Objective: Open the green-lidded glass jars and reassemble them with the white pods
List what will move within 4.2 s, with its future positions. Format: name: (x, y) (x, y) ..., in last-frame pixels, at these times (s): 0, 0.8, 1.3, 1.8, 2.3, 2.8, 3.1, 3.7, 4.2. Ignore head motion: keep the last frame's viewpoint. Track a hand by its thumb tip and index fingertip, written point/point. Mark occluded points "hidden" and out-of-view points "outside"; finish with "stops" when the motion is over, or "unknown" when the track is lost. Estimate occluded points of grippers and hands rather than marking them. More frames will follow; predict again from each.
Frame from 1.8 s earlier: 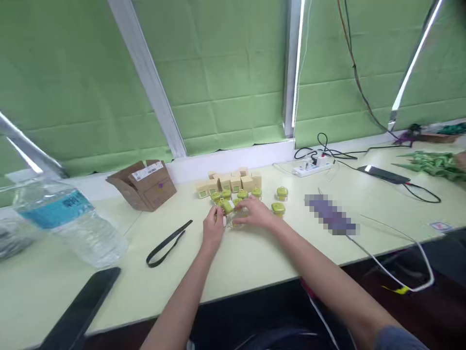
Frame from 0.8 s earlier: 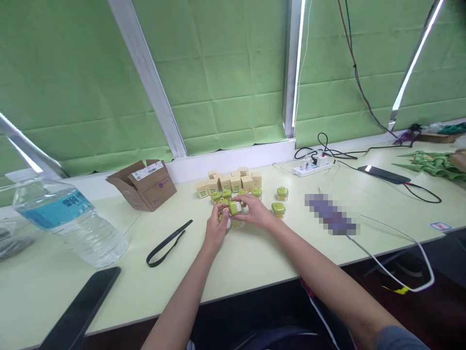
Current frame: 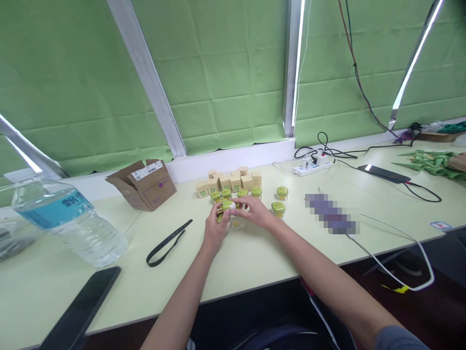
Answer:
white pod: (233, 207) (233, 208) (232, 209) (231, 211) (232, 210) (233, 206) (235, 205) (236, 203) (237, 199)
right hand: (230, 213)/(227, 203) (231, 215)/(230, 203) (230, 219)/(225, 205) (230, 218)/(225, 208) (229, 218)/(227, 207) (231, 211)/(229, 203) (232, 209)/(230, 201) (234, 207)/(232, 201) (238, 201)/(234, 194)

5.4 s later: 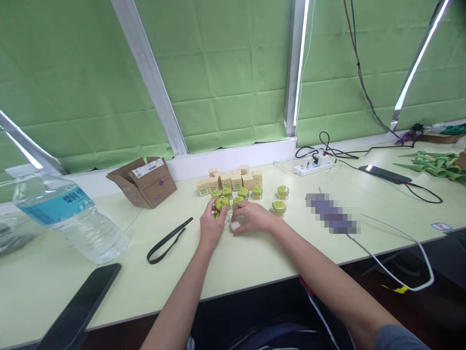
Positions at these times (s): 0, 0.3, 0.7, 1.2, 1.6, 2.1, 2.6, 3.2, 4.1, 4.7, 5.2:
green jar lid: (220, 205) (221, 204) (222, 205) (228, 207) (231, 209) (233, 205) (234, 206) (235, 207) (231, 207) (232, 205) (218, 209)
left hand: (226, 207)/(220, 199) (227, 207)/(221, 199) (228, 207)/(222, 199) (234, 214)/(232, 199) (236, 218)/(236, 202) (231, 211)/(228, 208) (229, 212)/(230, 209) (229, 212)/(232, 203) (235, 213)/(233, 201) (233, 212)/(230, 200) (228, 209)/(224, 198)
right hand: (236, 233)/(234, 222) (234, 227)/(234, 219) (237, 208)/(237, 209) (234, 211)/(232, 208) (234, 212)/(235, 212) (235, 205)/(234, 206) (234, 206)/(233, 208) (234, 210)/(239, 213) (235, 211)/(237, 211) (239, 208)/(239, 208) (247, 205)/(245, 205)

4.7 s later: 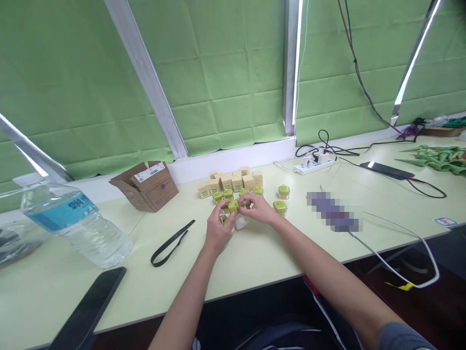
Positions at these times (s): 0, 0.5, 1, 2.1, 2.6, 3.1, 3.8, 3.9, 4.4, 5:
green jar lid: (232, 206) (219, 211) (220, 211) (233, 210) (250, 199) (258, 206) (258, 212) (259, 212) (259, 212) hidden
green jar lid: hidden hidden hidden hidden (228, 224) (229, 224) (230, 225) (229, 224) (228, 223) (232, 212)
white pod: hidden hidden hidden (230, 232) (228, 233) (229, 233) (230, 233) (229, 233) (233, 224) (238, 212)
left hand: (234, 213)/(230, 202) (229, 210)/(224, 200) (230, 210)/(225, 200) (231, 211)/(233, 213) (225, 208)/(234, 217) (227, 209)/(234, 219) (225, 209)/(233, 221) (225, 209)/(233, 222) (220, 209)/(231, 217) (229, 210)/(234, 206)
right hand: (239, 209)/(240, 209) (247, 206)/(246, 206) (247, 213)/(251, 213) (234, 222)/(231, 206) (248, 206)/(247, 195) (257, 215)/(256, 203) (256, 223)/(257, 206) (251, 219)/(253, 203) (226, 248)/(222, 222) (235, 221)/(231, 207)

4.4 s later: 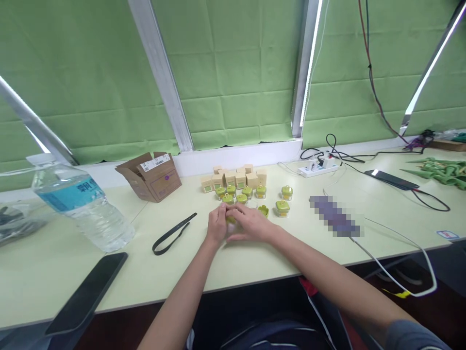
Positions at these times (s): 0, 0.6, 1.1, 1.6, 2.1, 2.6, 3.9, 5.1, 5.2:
green jar lid: (231, 218) (236, 207) (236, 203) (235, 203) (238, 204) (235, 205) (234, 209) (237, 206) (238, 205)
white pod: (236, 219) (241, 208) (242, 204) (241, 205) (244, 206) (241, 207) (240, 209) (244, 207) (245, 205)
left hand: (224, 204)/(234, 213) (233, 205)/(238, 202) (237, 206)/(237, 196) (240, 210)/(237, 198) (239, 210)/(239, 198) (237, 207)/(237, 201) (235, 209)/(239, 202) (240, 210)/(241, 201) (241, 211)/(241, 199)
right hand: (227, 242)/(225, 217) (238, 217)/(235, 202) (241, 213)/(237, 198) (241, 208)/(238, 199) (240, 212)/(237, 201) (238, 215)/(237, 203) (241, 212)/(236, 204) (243, 212)/(241, 203) (243, 210)/(240, 201)

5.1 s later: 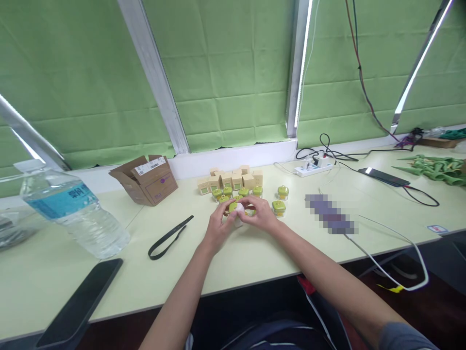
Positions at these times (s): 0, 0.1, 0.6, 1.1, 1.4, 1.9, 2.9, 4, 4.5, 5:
green jar lid: (233, 207) (234, 206) (234, 206) (228, 206) (225, 204) (222, 205) (225, 206) (229, 206) (238, 209) (240, 210)
white pod: (240, 208) (240, 206) (240, 206) (244, 201) (246, 199) (244, 211) (248, 218) (250, 223) stops
left hand: (236, 211)/(237, 202) (237, 212)/(236, 201) (237, 211)/(236, 201) (233, 210)/(230, 202) (229, 206)/(229, 200) (226, 206)/(228, 201) (229, 206)/(230, 202) (232, 208)/(234, 201) (242, 217)/(234, 206) (242, 217)/(236, 213)
right hand: (239, 213)/(237, 204) (239, 211)/(236, 203) (239, 211)/(234, 202) (245, 204)/(242, 198) (247, 201)/(243, 195) (244, 215)/(243, 208) (250, 222)/(249, 215) (242, 213)/(241, 209) (242, 212)/(242, 213) (243, 213)/(242, 215)

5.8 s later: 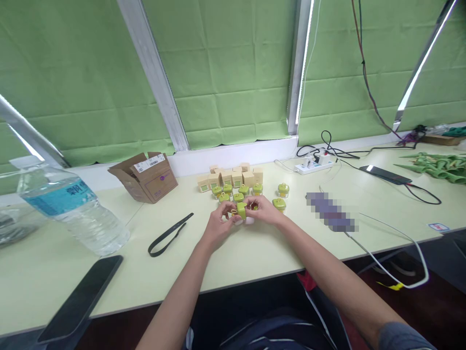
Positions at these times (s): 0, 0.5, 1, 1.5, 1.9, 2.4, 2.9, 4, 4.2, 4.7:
green jar lid: (241, 209) (241, 209) (242, 210) (240, 209) (240, 208) (228, 204) hidden (221, 208) (220, 210) (220, 213)
left hand: (241, 215)/(236, 211) (242, 216)/(235, 210) (242, 217)/(235, 210) (241, 216)/(235, 203) (240, 215)/(235, 202) (228, 207)/(228, 200) unknown
right hand: (243, 212)/(243, 212) (246, 212)/(245, 213) (246, 213)/(246, 215) (245, 213)/(245, 213) (246, 213)/(245, 213) (247, 208)/(246, 209) (249, 203)/(249, 203) (249, 208)/(245, 207) (254, 210)/(249, 212) (259, 215)/(255, 214)

